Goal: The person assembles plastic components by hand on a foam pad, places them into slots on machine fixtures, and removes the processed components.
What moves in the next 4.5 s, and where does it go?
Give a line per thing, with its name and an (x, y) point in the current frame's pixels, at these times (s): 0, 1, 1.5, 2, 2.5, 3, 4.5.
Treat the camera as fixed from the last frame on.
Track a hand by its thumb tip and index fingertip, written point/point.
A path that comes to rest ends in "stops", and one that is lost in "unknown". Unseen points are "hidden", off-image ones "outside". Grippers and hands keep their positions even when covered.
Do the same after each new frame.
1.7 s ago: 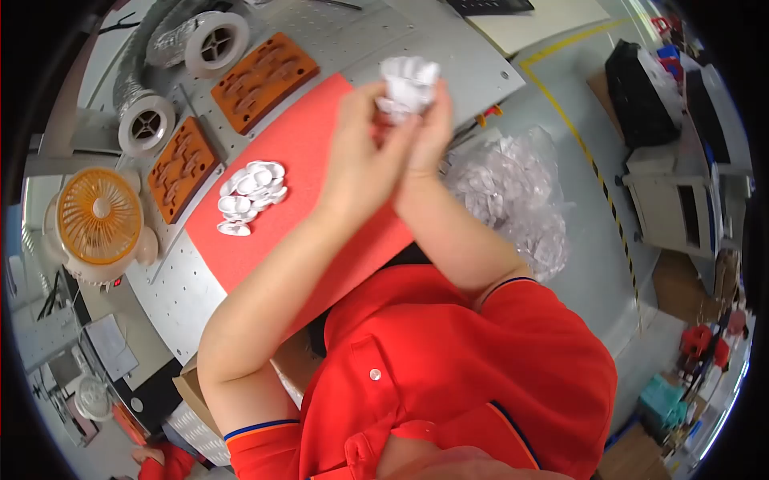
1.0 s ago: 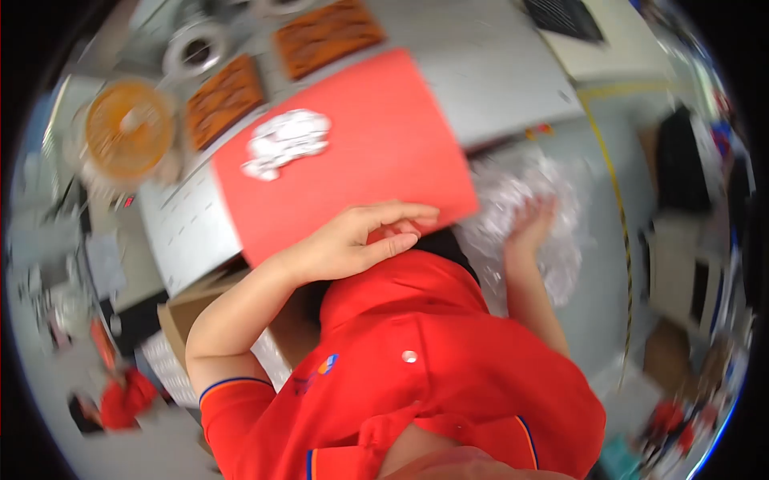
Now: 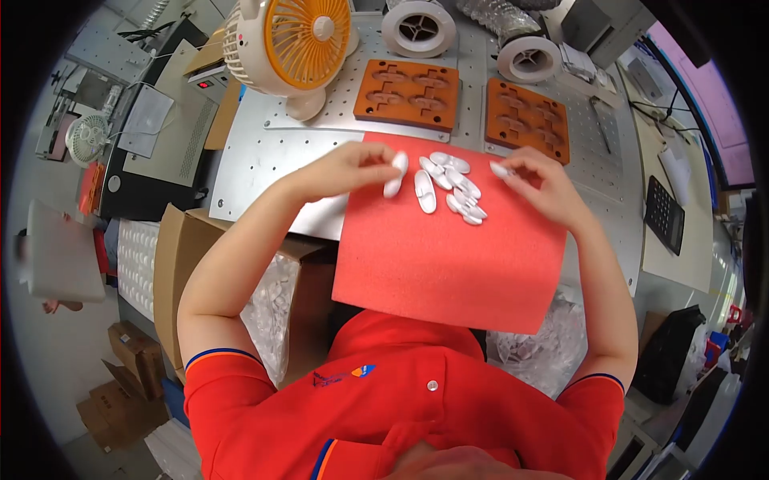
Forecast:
white oval plastic part: (395, 173) (389, 76) stops
white oval plastic part: (500, 170) (431, 81) stops
white oval plastic part: hidden hidden hidden (528, 180) (549, 106) (546, 113) (546, 113)
white oval plastic part: (424, 191) (424, 191) (424, 191) (424, 191) (424, 191) (424, 191) (391, 96)
left hand: (400, 173)/(395, 177) (433, 181)/(408, 172) (441, 186)/(415, 173) (431, 170)/(420, 165) (518, 109)/(523, 101) (477, 136)/(473, 130) (379, 116)/(395, 99)
right hand: (506, 181)/(497, 173) (457, 175)/(448, 154) (453, 171)/(452, 147) (534, 197)/(526, 185) (558, 116)/(556, 109) (520, 175)/(507, 157) (515, 154)/(512, 138)

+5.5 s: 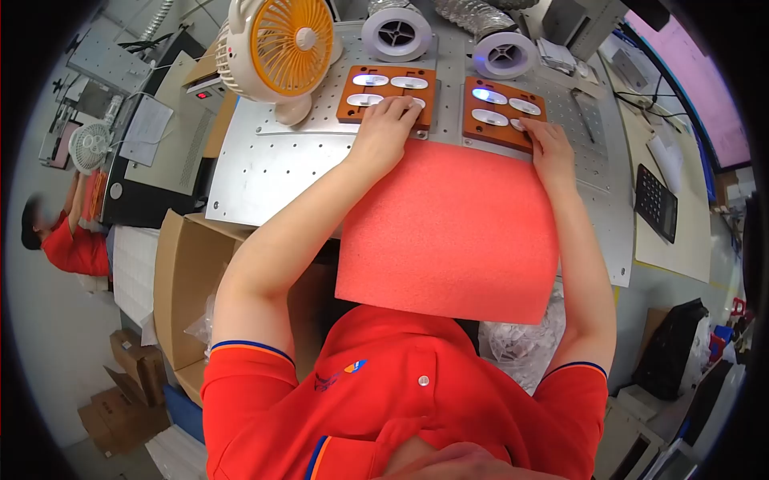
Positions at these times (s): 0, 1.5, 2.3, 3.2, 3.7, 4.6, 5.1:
handful of white plastic parts: hidden hidden (291, 305) (317, 243) (452, 199) (439, 188) (444, 186)
left hand: (402, 127)/(417, 107) (295, 310)/(298, 278) (293, 320)/(293, 301) (320, 261)/(323, 223) (440, 225)/(449, 179) (441, 206)/(443, 152) (438, 209)/(447, 182)
right hand: (534, 137)/(525, 121) (462, 207)/(445, 205) (464, 205)/(447, 203) (461, 205)/(458, 185) (466, 194)/(464, 165) (450, 181)/(449, 159) (455, 178)/(452, 162)

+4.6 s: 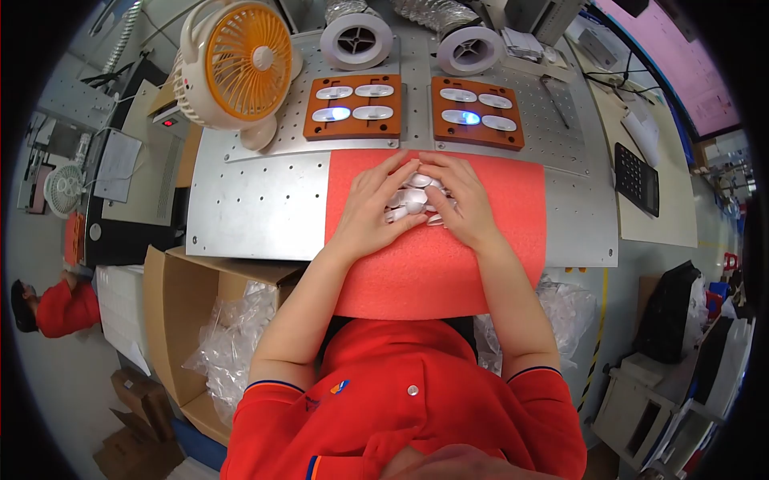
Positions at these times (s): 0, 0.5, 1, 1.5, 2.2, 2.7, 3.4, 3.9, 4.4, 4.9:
white oval plastic part: (334, 92) (334, 92) (334, 92) (334, 92) (334, 92) (334, 92) (340, 90) (319, 87) hidden hidden
left hand: (421, 216)/(417, 162) (418, 220)/(424, 193) (416, 215)/(415, 197) (416, 213)/(422, 180) (388, 202)/(392, 175) (321, 117)/(333, 113) (328, 99)/(339, 85) (321, 101)/(316, 88) (370, 117)/(381, 105) (390, 92)/(394, 67)
right hand: (427, 191)/(423, 168) (431, 187)/(426, 171) (431, 192)/(425, 173) (432, 191)/(426, 174) (443, 184)/(433, 168) (453, 120)/(451, 110) (445, 122)/(444, 105) (464, 151)/(462, 134) (505, 129)/(491, 111) (492, 108)/(488, 82)

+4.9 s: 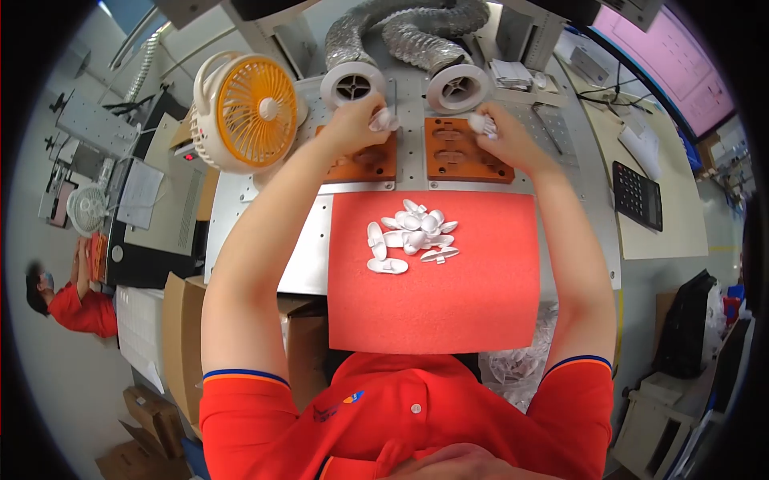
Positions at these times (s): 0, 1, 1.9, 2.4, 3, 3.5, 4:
white oval plastic part: hidden hidden (358, 246) (344, 136) (335, 138) stops
white oval plastic part: hidden hidden (437, 251) (359, 135) (370, 135) stops
white oval plastic part: hidden hidden hidden (379, 238) (383, 247) (417, 189) (449, 134)
white oval plastic part: hidden hidden hidden (436, 268) (421, 261) (485, 126) (479, 136)
left hand: (384, 137)/(386, 112) (512, 404)/(532, 386) (359, 255)/(360, 251) (334, 148)/(339, 139) (370, 260)/(373, 251) (458, 132)/(465, 123) (430, 153)/(455, 134)
right hand: (479, 144)/(474, 118) (554, 361)/(545, 355) (448, 254)/(448, 248) (362, 139)/(367, 134) (434, 280)/(419, 270) (488, 133)/(482, 111) (484, 149)/(476, 137)

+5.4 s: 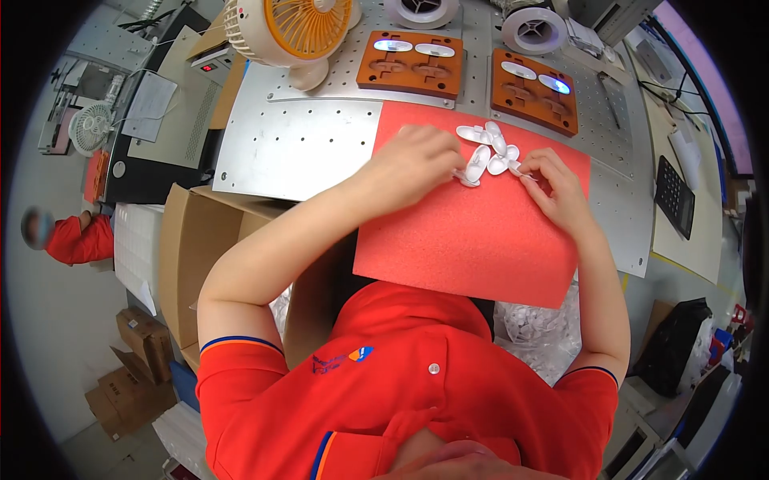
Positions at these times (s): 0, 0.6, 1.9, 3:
white oval plastic part: (465, 179) (394, 63) stops
white oval plastic part: (519, 169) (510, 84) (521, 92) (521, 92)
white oval plastic part: hidden hidden (449, 193) (443, 71)
white oval plastic part: hidden (475, 166) (499, 201) (564, 108)
left hand: (445, 174)/(458, 167) (383, 79)/(398, 67) (438, 203)/(454, 192) (436, 105)/(453, 78)
right hand: (526, 180)/(525, 173) (520, 96)/(514, 86) (504, 212)/(499, 198) (531, 146)/(527, 117)

